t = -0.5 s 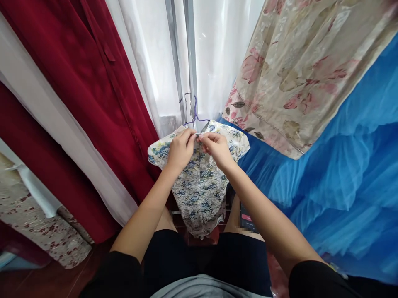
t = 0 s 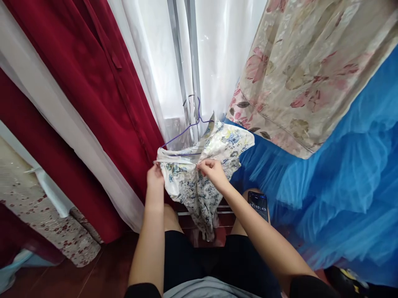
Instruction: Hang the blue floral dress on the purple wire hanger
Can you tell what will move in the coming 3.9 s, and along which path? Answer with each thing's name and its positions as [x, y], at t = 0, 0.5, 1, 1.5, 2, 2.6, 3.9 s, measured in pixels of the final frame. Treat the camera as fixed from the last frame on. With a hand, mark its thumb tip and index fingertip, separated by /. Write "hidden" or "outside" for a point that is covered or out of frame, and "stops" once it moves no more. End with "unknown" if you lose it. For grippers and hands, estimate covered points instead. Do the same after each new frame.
white and blue floral dress: [204, 180] [219, 184] [220, 203] [215, 207] [190, 185] [186, 185] [203, 184]
left hand: [158, 155]/[159, 158] [202, 163]/[203, 163] [211, 179]/[222, 179] [190, 205]/[183, 206] [158, 164]/[161, 161] [174, 143]/[173, 139] [152, 155]/[154, 155]
right hand: [199, 165]/[199, 171] [223, 176]/[226, 175] [214, 189]/[216, 190] [228, 177]/[230, 177] [215, 154]/[213, 155] [210, 163]/[207, 163] [256, 141]/[240, 148]

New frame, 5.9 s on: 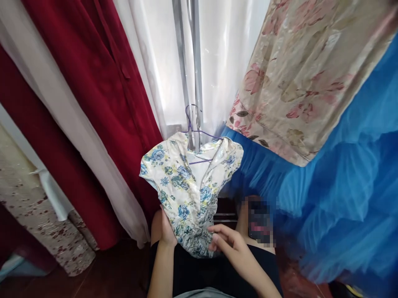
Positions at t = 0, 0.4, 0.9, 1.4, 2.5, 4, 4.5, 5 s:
white and blue floral dress: hidden [193, 187] [194, 188] [196, 182] [196, 183] [209, 227] [230, 225] [220, 191]
right hand: [213, 232]/[206, 229] [202, 193]/[206, 200] [208, 193]/[213, 203] [203, 201]/[209, 210] [197, 148]/[201, 155] [210, 213]/[213, 221] [245, 194]/[244, 200] [220, 134]/[225, 140]

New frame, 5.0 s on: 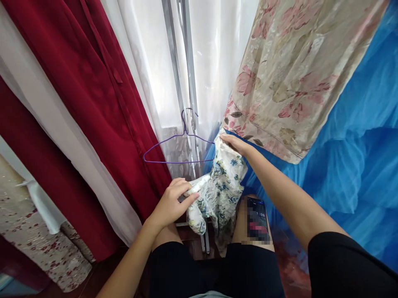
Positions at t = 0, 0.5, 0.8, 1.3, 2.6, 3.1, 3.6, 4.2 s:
white and blue floral dress: [219, 192] [201, 192] [200, 186] [195, 190] [149, 236] [205, 185] [208, 190] [196, 187]
purple wire hanger: [185, 145] [185, 145] [185, 145] [186, 142] [163, 176] [208, 127] [196, 141] [196, 141]
left hand: [197, 194]/[192, 199] [159, 182]/[157, 185] [154, 164]/[155, 165] [158, 141]/[155, 136] [210, 145]/[219, 151] [153, 174]/[174, 169] unknown
right hand: [216, 135]/[221, 141] [210, 143]/[211, 146] [210, 143]/[210, 146] [214, 146]/[215, 148] [224, 174]/[220, 183] [258, 136]/[248, 140] [252, 162]/[251, 160] [203, 194]/[205, 204]

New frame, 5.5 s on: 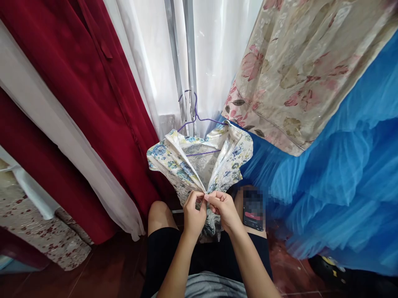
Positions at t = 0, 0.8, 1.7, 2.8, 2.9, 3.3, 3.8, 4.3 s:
white and blue floral dress: [200, 170] [201, 175] [203, 175] [223, 208] [221, 217] [229, 247] [225, 247] [188, 182]
left hand: [205, 197]/[206, 199] [194, 164]/[195, 151] [159, 170]/[158, 173] [224, 206]/[227, 194] [230, 214]/[236, 206] [221, 235]/[228, 219] [200, 229]/[195, 232] [150, 160]/[152, 157]
right hand: [206, 194]/[210, 203] [203, 139]/[205, 146] [207, 174]/[209, 182] [216, 217]/[212, 228] [213, 230]/[206, 234] [234, 275]/[230, 267] outside/[250, 280] [203, 149]/[201, 146]

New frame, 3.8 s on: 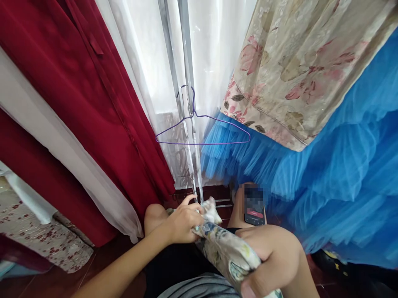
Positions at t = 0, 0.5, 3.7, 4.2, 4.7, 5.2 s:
white and blue floral dress: [227, 248] [187, 182] hidden hidden [182, 185] [181, 181]
purple wire hanger: [199, 127] [199, 127] hidden hidden [185, 127] [185, 127]
left hand: [201, 230]/[196, 233] [148, 160]/[149, 158] unknown
right hand: outside/[254, 284] [202, 147]/[200, 144] [211, 253]/[198, 222] [212, 239]/[202, 233] [208, 216]/[213, 231] [196, 187]/[200, 197]

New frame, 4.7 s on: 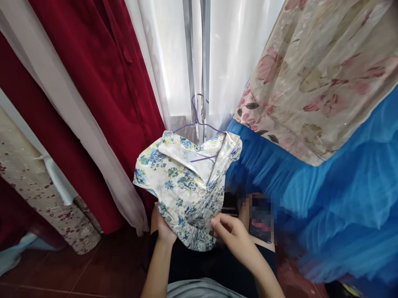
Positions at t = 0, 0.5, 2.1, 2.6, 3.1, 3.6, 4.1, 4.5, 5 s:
white and blue floral dress: [190, 186] [189, 182] [199, 173] [209, 179] [205, 221] [229, 196] [202, 185] [200, 175] [199, 179]
left hand: [165, 198]/[177, 190] [181, 204]/[178, 196] [191, 131]/[193, 134] [163, 168]/[163, 172] [204, 183]/[206, 180] [206, 197]/[199, 203] [171, 168]/[173, 171] [148, 151]/[153, 149] [168, 131]/[164, 132]
right hand: [212, 220]/[216, 235] [203, 190]/[206, 200] [203, 154]/[208, 161] [206, 178]/[205, 187] [212, 200]/[205, 215] [252, 150]/[259, 154] [212, 134]/[216, 134] [217, 135]/[219, 133] [232, 142]/[238, 147]

